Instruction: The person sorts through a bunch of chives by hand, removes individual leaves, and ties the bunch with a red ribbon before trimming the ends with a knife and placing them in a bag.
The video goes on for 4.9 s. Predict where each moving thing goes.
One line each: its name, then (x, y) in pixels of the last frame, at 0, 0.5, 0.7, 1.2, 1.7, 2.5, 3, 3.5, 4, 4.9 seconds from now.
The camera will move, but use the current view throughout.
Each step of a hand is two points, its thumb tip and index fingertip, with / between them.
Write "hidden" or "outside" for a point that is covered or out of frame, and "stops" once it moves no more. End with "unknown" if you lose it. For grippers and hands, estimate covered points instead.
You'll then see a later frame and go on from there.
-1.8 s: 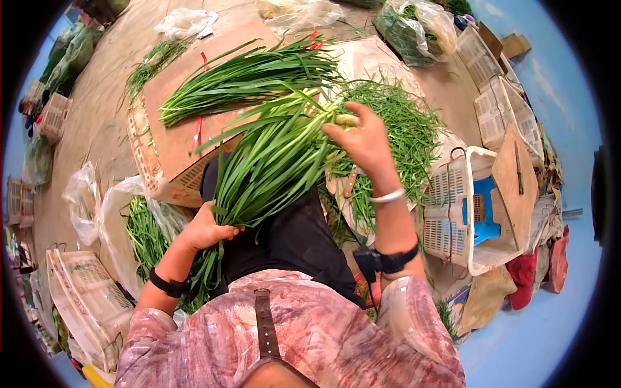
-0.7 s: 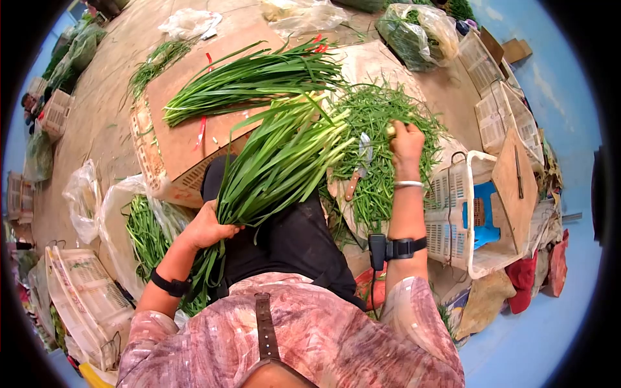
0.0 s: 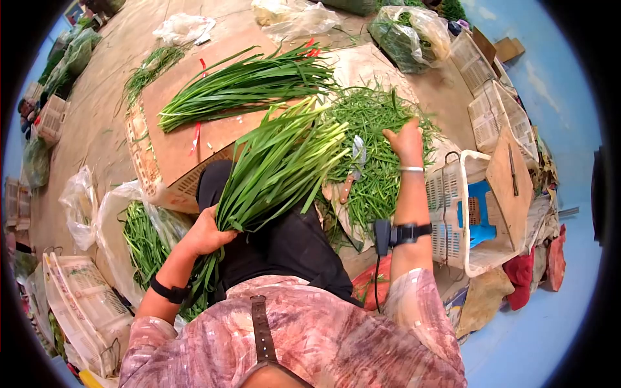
bunch of chives with pale stems: (272, 170) (271, 167) (270, 167) (262, 163) (259, 166) (257, 168) (259, 175) (265, 183) (257, 173) (259, 175)
left hand: (237, 229)/(241, 218) (237, 228)/(241, 211) (237, 229)/(240, 213) (223, 220)/(226, 198) (220, 217)/(221, 194) (216, 220)/(221, 198) (219, 217)/(223, 186) (216, 211)/(223, 181) (219, 207)/(212, 175) (219, 209)/(221, 176)
right hand: (395, 121)/(406, 123) (366, 127)/(366, 131) (423, 121)/(426, 122) (326, 137)/(329, 126) (392, 125)/(390, 127) (337, 130)/(333, 125) (340, 150)/(324, 139) (341, 145)/(343, 139) (334, 124)/(334, 121) (349, 103)/(347, 105)

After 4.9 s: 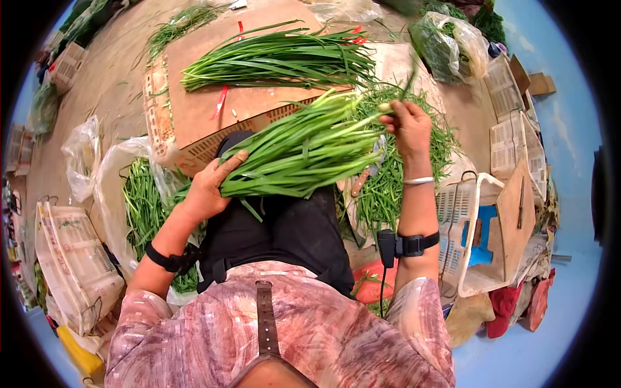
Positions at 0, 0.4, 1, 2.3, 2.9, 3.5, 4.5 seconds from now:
bunch of chives with pale stems: (286, 155) (287, 163) (283, 162) (288, 164) (286, 165) (290, 162) (281, 167)
left hand: (235, 183)/(246, 149) (231, 187)/(253, 162) (233, 187)/(250, 163) (235, 187)/(249, 160) (237, 185)/(251, 162) (238, 187)/(248, 158) (231, 180)/(231, 147)
right hand: (394, 102)/(390, 102) (419, 126)/(424, 131) (330, 80)/(335, 52) (451, 94)/(458, 86) (325, 120)/(326, 114) (443, 118)/(449, 122) (359, 198)/(353, 183)

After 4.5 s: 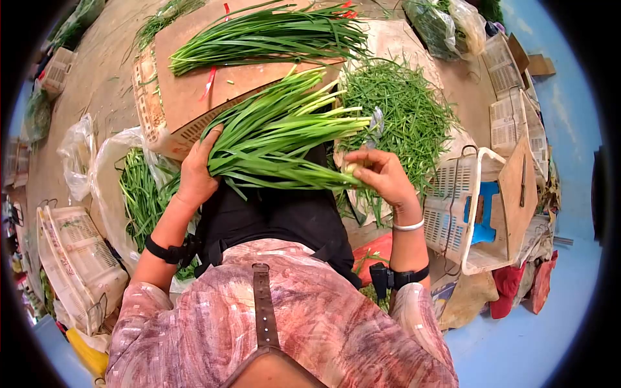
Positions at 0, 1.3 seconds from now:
bunch of chives with pale stems: (272, 141) (254, 117)
left hand: (222, 159)/(220, 124) (198, 165)/(209, 142)

